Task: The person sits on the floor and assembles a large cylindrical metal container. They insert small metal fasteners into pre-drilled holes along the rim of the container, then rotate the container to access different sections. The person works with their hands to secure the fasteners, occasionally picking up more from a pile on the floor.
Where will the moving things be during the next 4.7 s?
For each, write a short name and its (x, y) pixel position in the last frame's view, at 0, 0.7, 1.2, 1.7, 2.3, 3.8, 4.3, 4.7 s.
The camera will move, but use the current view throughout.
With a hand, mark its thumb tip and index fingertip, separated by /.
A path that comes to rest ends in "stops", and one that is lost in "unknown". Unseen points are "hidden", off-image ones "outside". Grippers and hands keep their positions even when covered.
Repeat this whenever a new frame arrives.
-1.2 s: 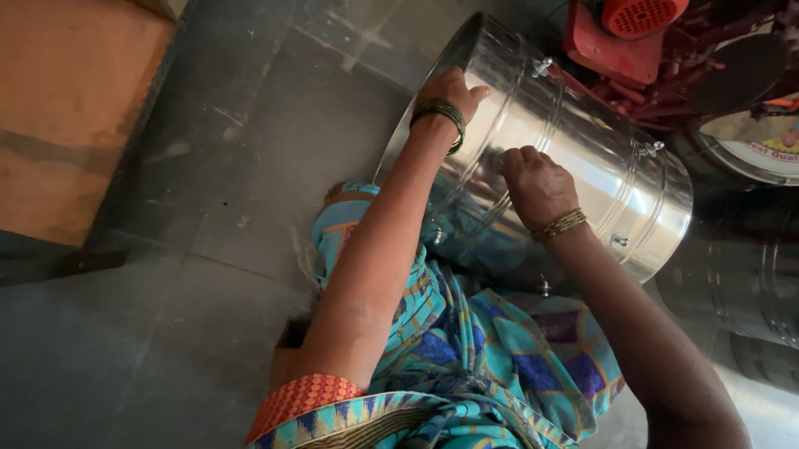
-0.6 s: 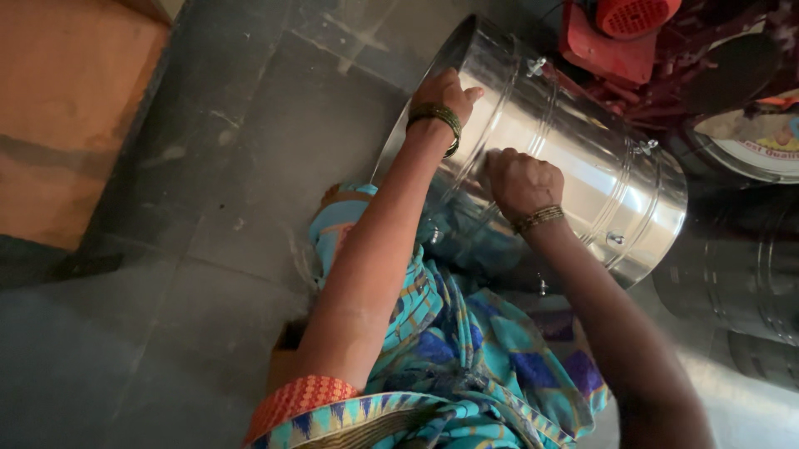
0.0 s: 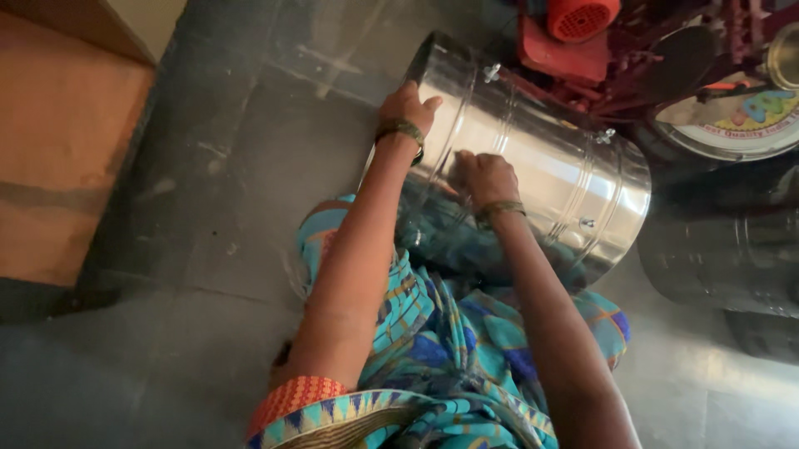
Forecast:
large stainless steel drum: (512, 168) (525, 194) (539, 198) (550, 170) (545, 169) (529, 189) (510, 188) (513, 185)
left hand: (441, 100)/(417, 95) (435, 95)/(410, 78) (438, 75)/(419, 104) (439, 75)/(423, 117) (459, 87)/(424, 86) (440, 100)/(408, 91) (432, 112)/(397, 114) (434, 108)/(399, 108)
right hand: (465, 152)/(470, 166) (663, 222)/(661, 224) (706, 223)/(675, 247) (694, 234)/(664, 242) (646, 251)/(645, 257) (602, 229)/(611, 241) (602, 226)/(597, 243) (599, 238)/(610, 235)

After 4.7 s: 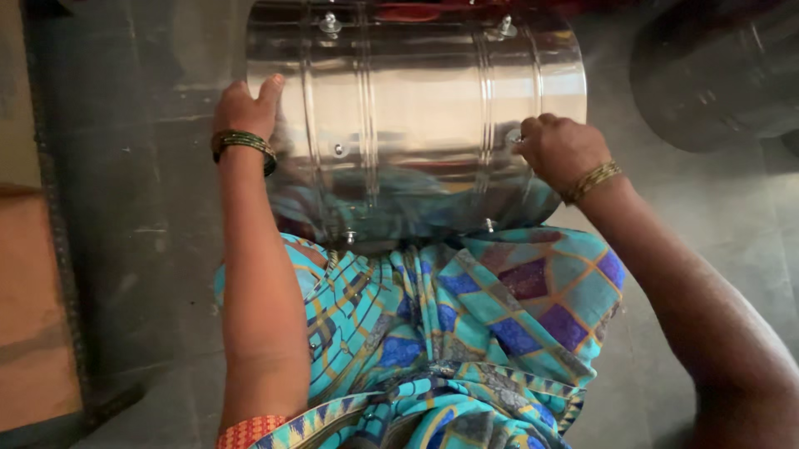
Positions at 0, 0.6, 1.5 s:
large stainless steel drum: (415, 122) (423, 115) (408, 102)
left hand: (279, 77)/(249, 93) (281, 70)/(253, 84) (291, 94)/(272, 91)
right hand: (517, 145)/(532, 135) (520, 127)/(535, 145) (355, 132)/(354, 125)

